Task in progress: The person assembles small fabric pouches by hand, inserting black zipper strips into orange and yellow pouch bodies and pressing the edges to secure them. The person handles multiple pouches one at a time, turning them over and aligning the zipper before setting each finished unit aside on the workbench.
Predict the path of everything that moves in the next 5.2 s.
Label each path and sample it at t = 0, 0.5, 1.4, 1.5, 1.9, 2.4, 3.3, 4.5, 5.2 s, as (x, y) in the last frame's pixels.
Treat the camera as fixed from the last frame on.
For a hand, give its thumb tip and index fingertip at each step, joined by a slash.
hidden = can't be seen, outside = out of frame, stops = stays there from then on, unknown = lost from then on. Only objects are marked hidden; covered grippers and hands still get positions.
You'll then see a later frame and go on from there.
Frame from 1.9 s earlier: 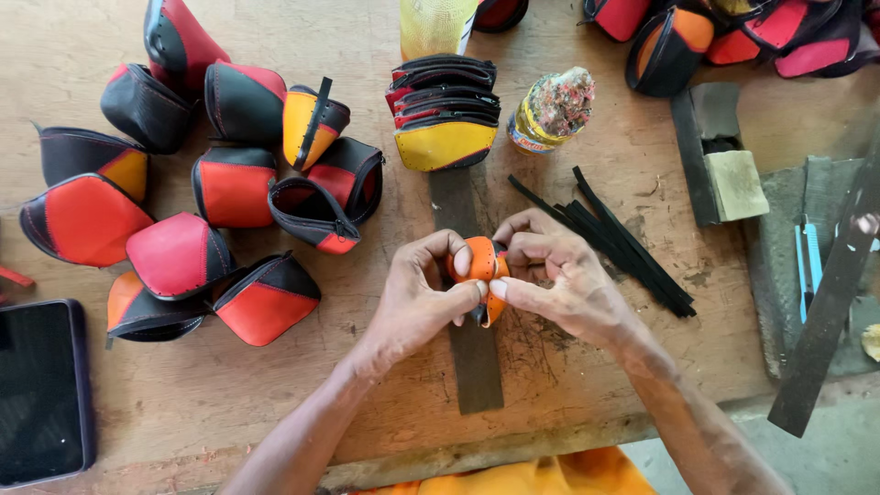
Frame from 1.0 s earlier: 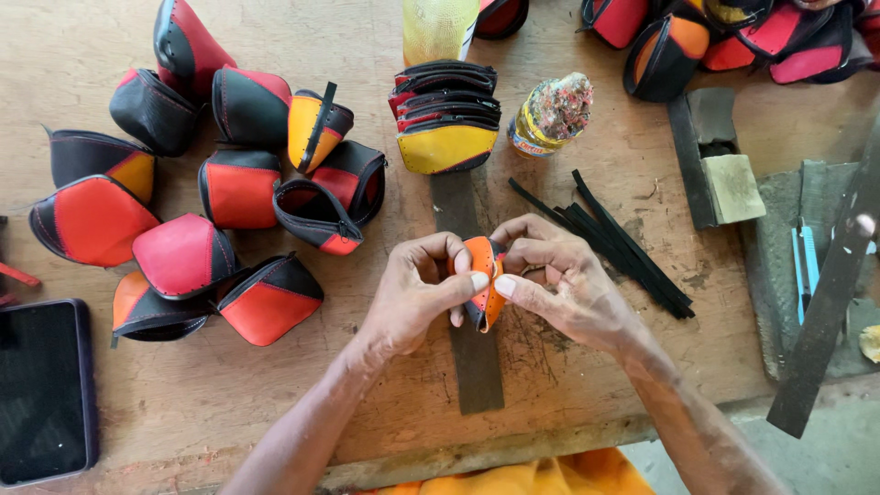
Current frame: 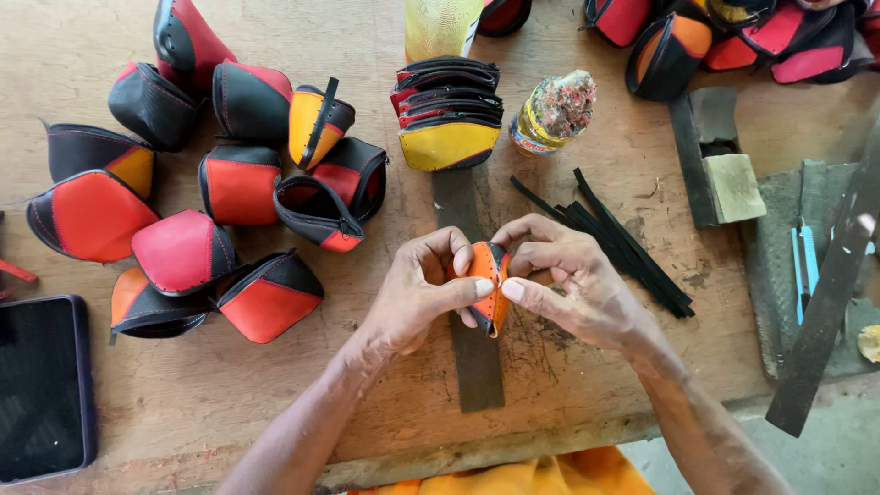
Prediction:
orange and black pouch: (485, 282) (486, 283) (482, 281) (486, 282) (482, 281) (493, 246) (480, 258) (469, 268) (477, 252)
left hand: (486, 287)/(461, 270) (490, 291)/(466, 277) (490, 308)/(462, 290) (487, 306)/(458, 282) (488, 313)/(494, 253) (478, 274)/(467, 227) (484, 270)/(459, 245) (479, 281)/(470, 219) (487, 271)/(463, 243)
right hand: (508, 290)/(511, 293) (505, 293)/(514, 290) (501, 309)/(510, 305) (504, 312)/(508, 309) (509, 306)/(534, 299) (509, 292)/(514, 227) (513, 265)/(507, 226) (506, 287)/(486, 234) (502, 270)/(517, 254)

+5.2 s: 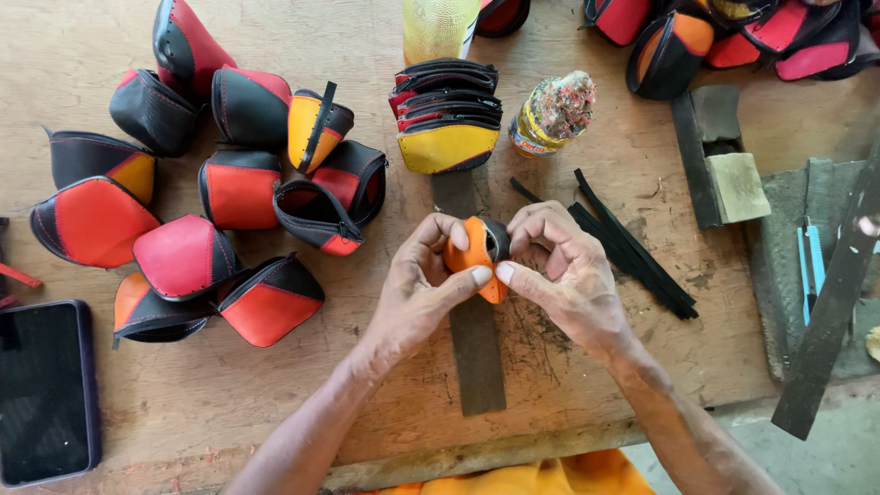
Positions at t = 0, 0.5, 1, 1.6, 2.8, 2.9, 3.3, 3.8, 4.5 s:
orange and black pouch: (477, 254) (481, 258) (479, 258) (476, 264) (486, 268) (492, 274) (494, 276) (497, 280) (490, 284)
left hand: (487, 273)/(463, 245) (476, 284)/(466, 256) (482, 264)/(466, 243) (479, 282)/(469, 253) (479, 269)/(490, 221) (483, 273)/(502, 222) (481, 273)/(499, 225) stops

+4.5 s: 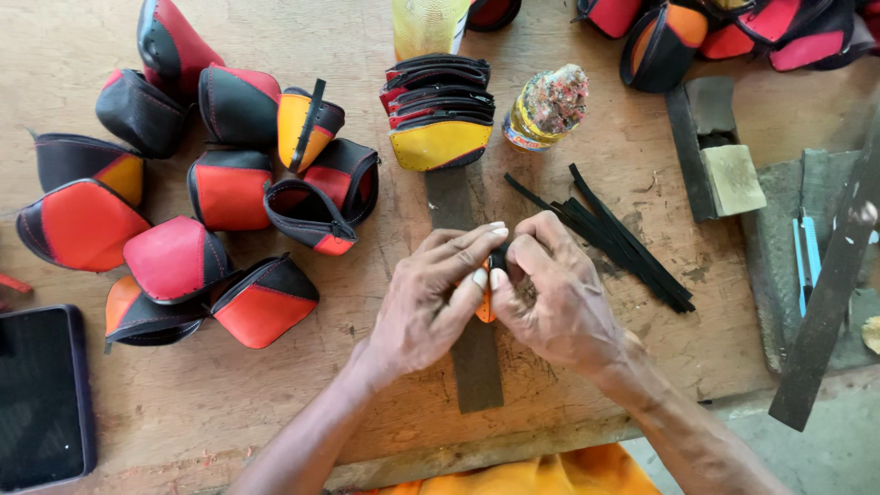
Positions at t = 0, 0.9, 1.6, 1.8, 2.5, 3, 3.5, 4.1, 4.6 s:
left hand: (478, 279)/(499, 231) (480, 279)/(501, 230) (487, 289)/(507, 245) (486, 277)/(509, 236) (492, 291)/(471, 190) (490, 308)/(501, 230) (491, 320)/(506, 254) (497, 327)/(504, 263) (490, 326)/(491, 272)
right hand: (496, 275)/(514, 265) (511, 279)/(520, 270) (505, 288)/(518, 277) (507, 280)/(521, 277) (504, 299)/(521, 284) (504, 311)/(520, 296) (504, 322)/(521, 311) (506, 324)/(522, 312) (513, 305)/(526, 298)

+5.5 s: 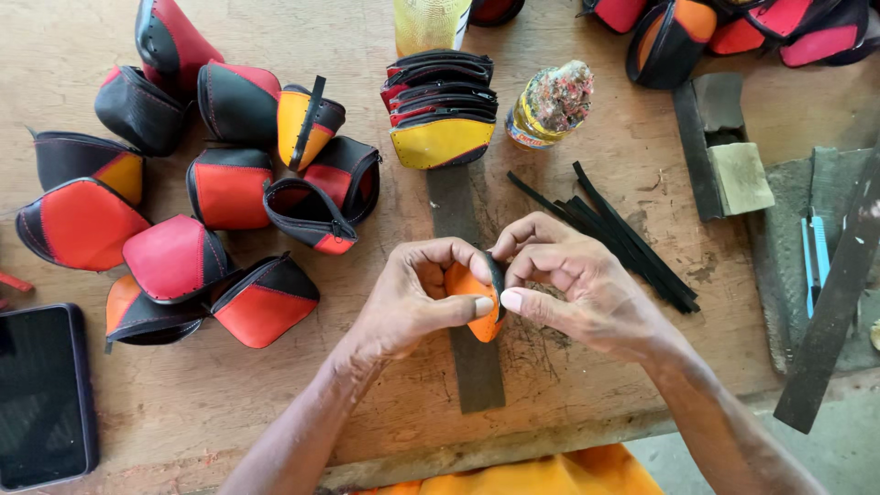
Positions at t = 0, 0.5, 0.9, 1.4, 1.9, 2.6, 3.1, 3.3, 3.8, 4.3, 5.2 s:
orange and black pouch: (476, 294) (477, 298) (476, 295) (476, 293) (474, 289) (476, 290) (499, 298) (498, 310) (495, 317) (501, 308) (500, 285)
thin black strip: (564, 214) (564, 214) (564, 214) (564, 214) (564, 214) (564, 214) (564, 214) (564, 214) (564, 214) (564, 214) (596, 258)
left hand: (487, 304)/(484, 280) (496, 320)/(497, 296) (486, 307)/(484, 276) (482, 286)/(469, 259) (481, 298)/(467, 256) (478, 289)/(462, 253) (522, 335)/(515, 234) (525, 322)/(505, 225) (505, 285)/(513, 254) (501, 288)/(511, 250) (477, 272)/(484, 252)
right hand: (509, 305)/(512, 303) (513, 318)/(538, 308) (510, 311)/(518, 309) (499, 287)/(504, 286) (509, 295)/(516, 293) (507, 301)/(519, 297) (517, 294)/(519, 271) (505, 298)/(520, 294) (563, 206)/(558, 181) (566, 245)/(568, 185) (517, 207)/(507, 192)

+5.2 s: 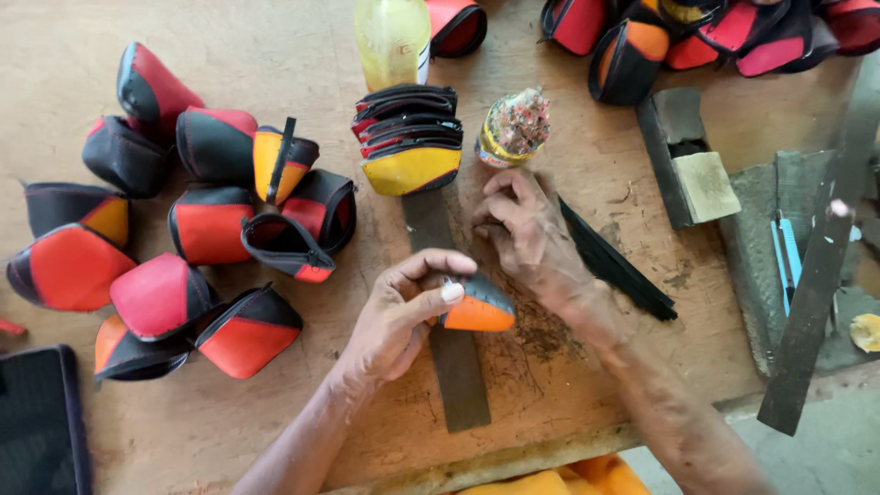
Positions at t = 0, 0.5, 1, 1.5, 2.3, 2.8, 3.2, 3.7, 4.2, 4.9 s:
thin black strip: (556, 273) (575, 303) (555, 295) (542, 291) (534, 297) (529, 293) (530, 293) (512, 305) (534, 304) (517, 295)
left hand: (453, 294)/(460, 275) (463, 289)/(473, 270) (475, 308)/(481, 274) (474, 305)/(478, 276) (474, 310)/(482, 279) (474, 310)/(482, 277) (473, 308)/(480, 276) (470, 307)/(477, 274) (475, 313)/(464, 292) (476, 309)/(457, 296)
right hand: (491, 230)/(479, 217) (575, 282)/(570, 265) (512, 312)/(508, 292) (505, 307)/(514, 277) (498, 309)/(506, 281) (497, 306)/(507, 275) (498, 309)/(508, 278) (495, 328)/(498, 278) (521, 324)/(526, 299) (525, 303)/(524, 292)

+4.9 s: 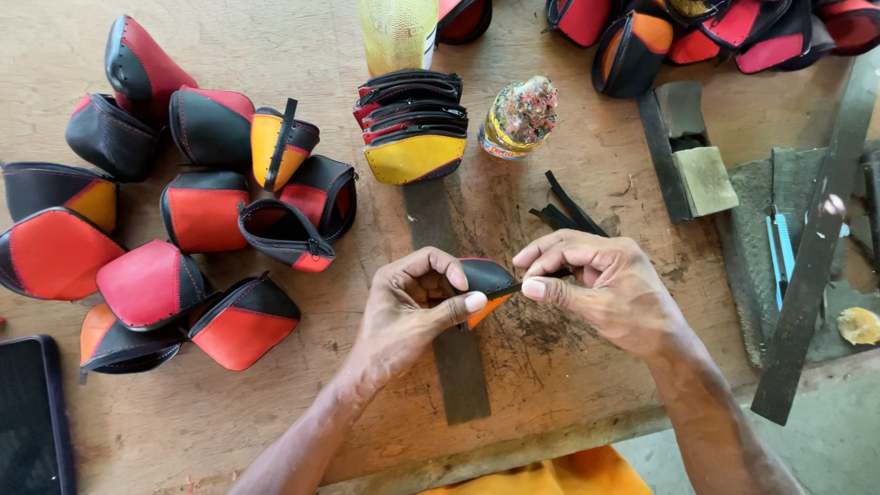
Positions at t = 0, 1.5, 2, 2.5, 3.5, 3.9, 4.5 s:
orange and black pouch: (485, 289) (475, 300) (475, 299) (462, 300) (452, 306) (439, 314) (435, 329)
thin black strip: (523, 286) (512, 308) (513, 311) (506, 307) (492, 320) (486, 324) (469, 351)
left hand: (479, 300)/(460, 286) (466, 321)/(439, 295) (467, 327)/(435, 296) (465, 337)/(424, 295) (467, 347)/(433, 292) (440, 352)/(430, 290) (427, 382)/(414, 311)
right hand: (529, 294)/(528, 283) (504, 317)/(508, 307) (496, 321)/(506, 309) (521, 307)/(526, 298) (498, 317)/(502, 313) (502, 326)/(509, 316) (488, 338)/(487, 327)

